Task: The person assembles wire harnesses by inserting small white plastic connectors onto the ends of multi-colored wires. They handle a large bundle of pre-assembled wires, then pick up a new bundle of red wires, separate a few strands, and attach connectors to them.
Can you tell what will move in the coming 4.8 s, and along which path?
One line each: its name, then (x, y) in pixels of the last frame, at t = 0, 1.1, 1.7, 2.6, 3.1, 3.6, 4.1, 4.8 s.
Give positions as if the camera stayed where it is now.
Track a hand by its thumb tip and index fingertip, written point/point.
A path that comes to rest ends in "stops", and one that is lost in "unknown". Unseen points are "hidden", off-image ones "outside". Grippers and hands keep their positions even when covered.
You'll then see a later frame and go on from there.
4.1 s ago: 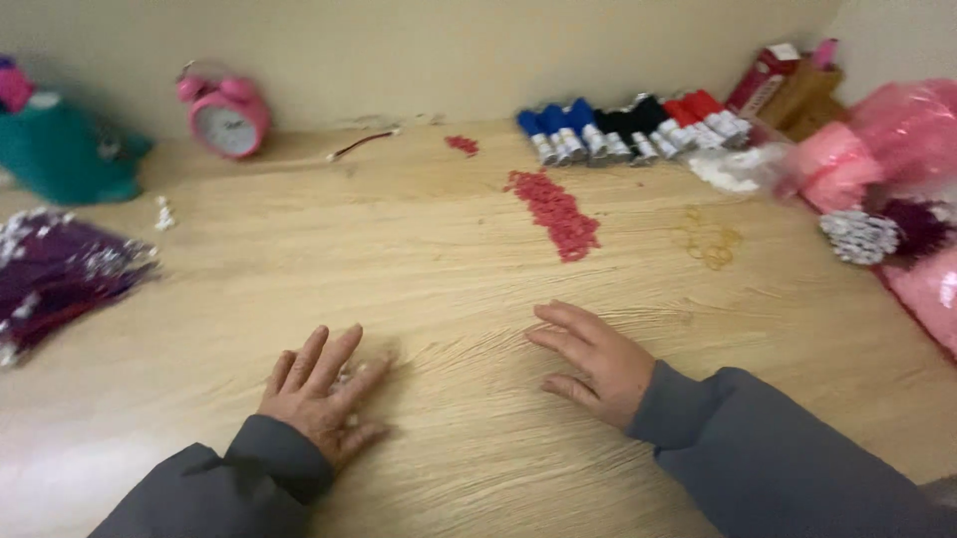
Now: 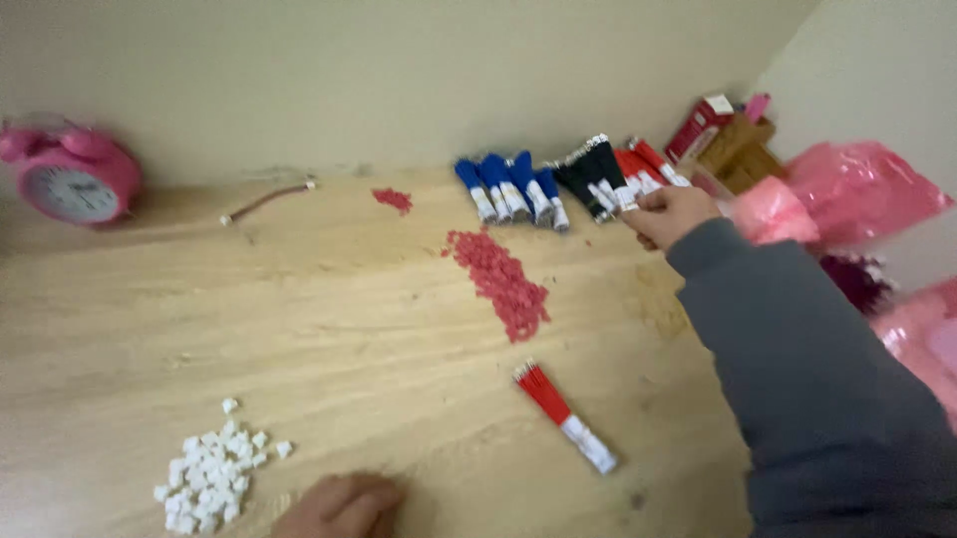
red wire bundle: (565, 417) (565, 417) (565, 417) (565, 417) (565, 417) (553, 407) (561, 442) (403, 493)
black wire bundle: (610, 179) (603, 362) (603, 362) (603, 362) (603, 362) (603, 362) (601, 367) (606, 376)
blue wire bundle: (529, 187) (528, 185) (601, 209) (617, 310) (626, 363) stops
white paper wrapper: (589, 444) (589, 444) (589, 444) (589, 444) (589, 444) (569, 425) (588, 469) (500, 449)
right hand: (627, 220)/(638, 224) (531, 197)/(556, 196) (611, 233)/(621, 243) (468, 205)/(462, 187) (531, 196)/(524, 179) (552, 442)/(557, 400) (605, 395)/(608, 370) (405, 516)/(399, 499)

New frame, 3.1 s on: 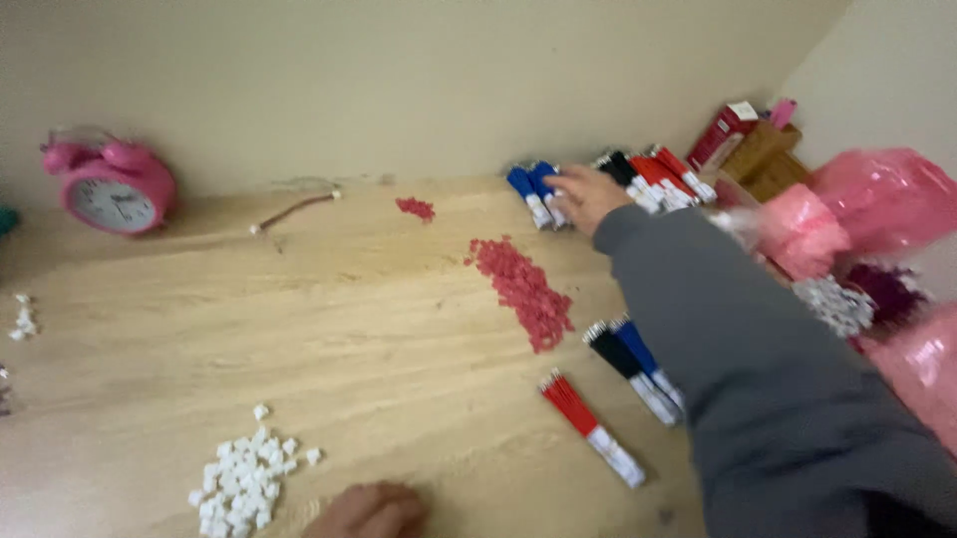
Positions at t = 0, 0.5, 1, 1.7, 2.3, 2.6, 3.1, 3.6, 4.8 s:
red wire bundle: (591, 429) (578, 415) (587, 450) (436, 499) (427, 459) (430, 466) (426, 468) (423, 462) (434, 464)
white paper wrapper: (615, 456) (594, 433) (615, 478) (528, 457) (442, 436) (444, 445) (443, 439) (445, 441) (458, 438)
right hand: (552, 204)/(546, 187) (578, 450)/(582, 408) (632, 404)/(634, 379) (441, 522)/(436, 505) (451, 492)/(454, 471) (443, 498)/(449, 491) (456, 490)/(465, 494) (456, 465)/(460, 463) (531, 408)/(527, 403)

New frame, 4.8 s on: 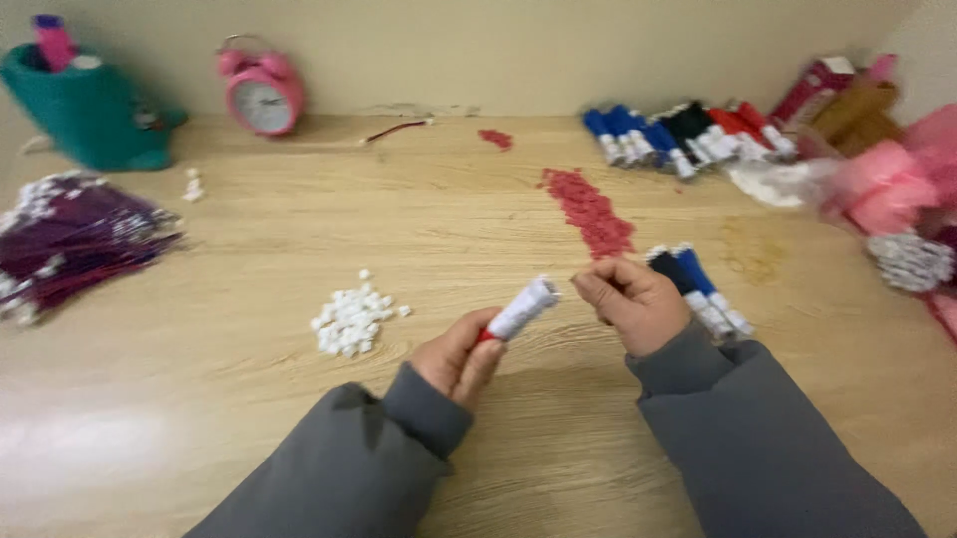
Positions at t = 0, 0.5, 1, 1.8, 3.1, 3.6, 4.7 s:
red wire bundle: (499, 327) (481, 344) (518, 350) (541, 374) (517, 410) (459, 388) (478, 393)
white paper wrapper: (522, 308) (501, 327) (538, 325) (581, 326) hidden hidden hidden
left hand: (494, 352)/(502, 320) (482, 363)/(493, 337) (515, 365)/(511, 311) (524, 388)/(547, 342) (494, 431)/(495, 398) (441, 409)/(438, 360) (456, 393)/(420, 314)
right hand: (590, 283)/(585, 281) (825, 295)/(829, 304) (594, 339)/(585, 304) (596, 331)/(582, 333) (524, 426)/(512, 383) (470, 398)/(468, 370) (493, 341)/(485, 338)

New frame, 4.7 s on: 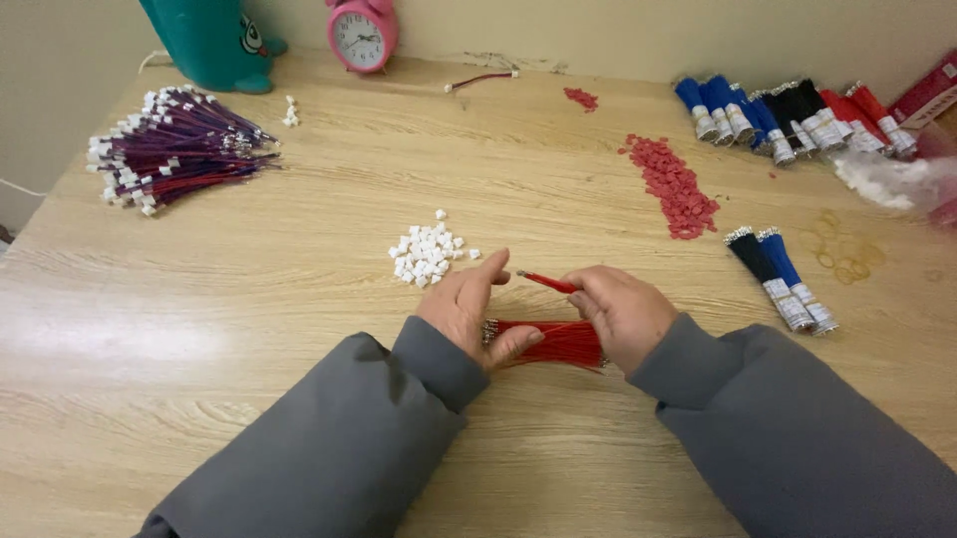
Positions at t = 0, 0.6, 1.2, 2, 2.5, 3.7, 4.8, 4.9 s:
small bunch of red wires: (553, 284) (565, 298) (563, 175) (584, 162) (584, 146) (583, 150) (574, 147) (574, 148)
multi-colored wire harness with white connectors: (481, 78) (481, 78) (481, 78) (477, 113) (511, 152) (507, 155) stops
left hand: (533, 335)/(507, 255) (512, 293)/(506, 246) (415, 113)/(412, 93) (441, 110)/(444, 106) (472, 173)/(466, 158) (456, 169)/(457, 157) (481, 285)/(477, 255) (474, 281)/(473, 264)
right hand: (573, 292)/(563, 290) (570, 307)/(562, 301) (558, 186)/(548, 184) (563, 167)/(566, 164) (552, 137)/(550, 126) (555, 133)/(559, 151) (560, 147)/(564, 150) (567, 152)/(564, 160)

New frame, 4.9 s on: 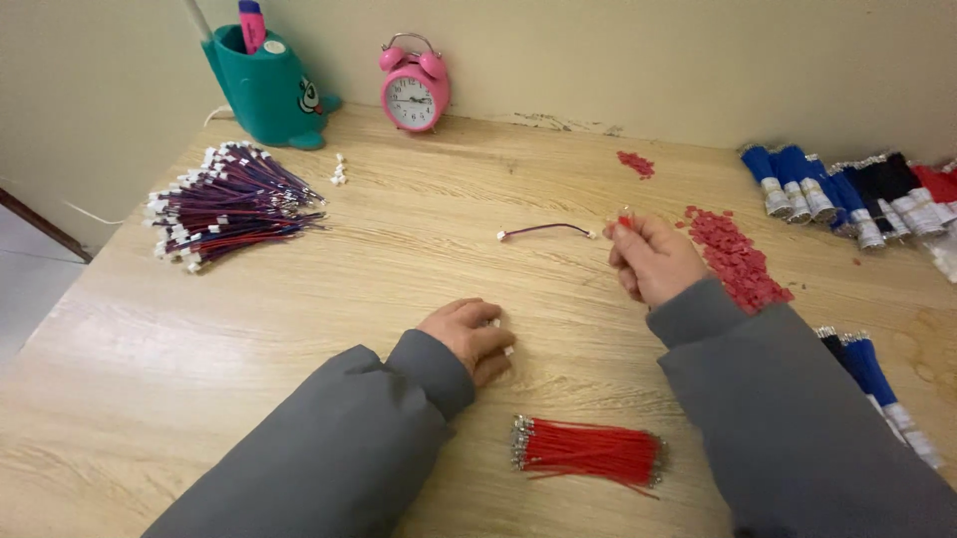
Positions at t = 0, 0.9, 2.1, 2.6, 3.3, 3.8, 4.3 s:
small bunch of red wires: (627, 224) (610, 293) (597, 314) (587, 321) (580, 316) (598, 292) (576, 317)
left hand: (508, 359)/(508, 339) (522, 309)/(529, 295) (533, 318)/(537, 298) (536, 322)/(540, 306) (528, 313)/(533, 296) (502, 327)/(494, 309) (492, 325)/(487, 318)
right hand: (619, 229)/(614, 234) (575, 306)/(577, 296) (570, 323)/(573, 318) (567, 328)/(573, 326) (561, 320)/(562, 316) (580, 293)/(580, 286) (562, 324)/(567, 322)

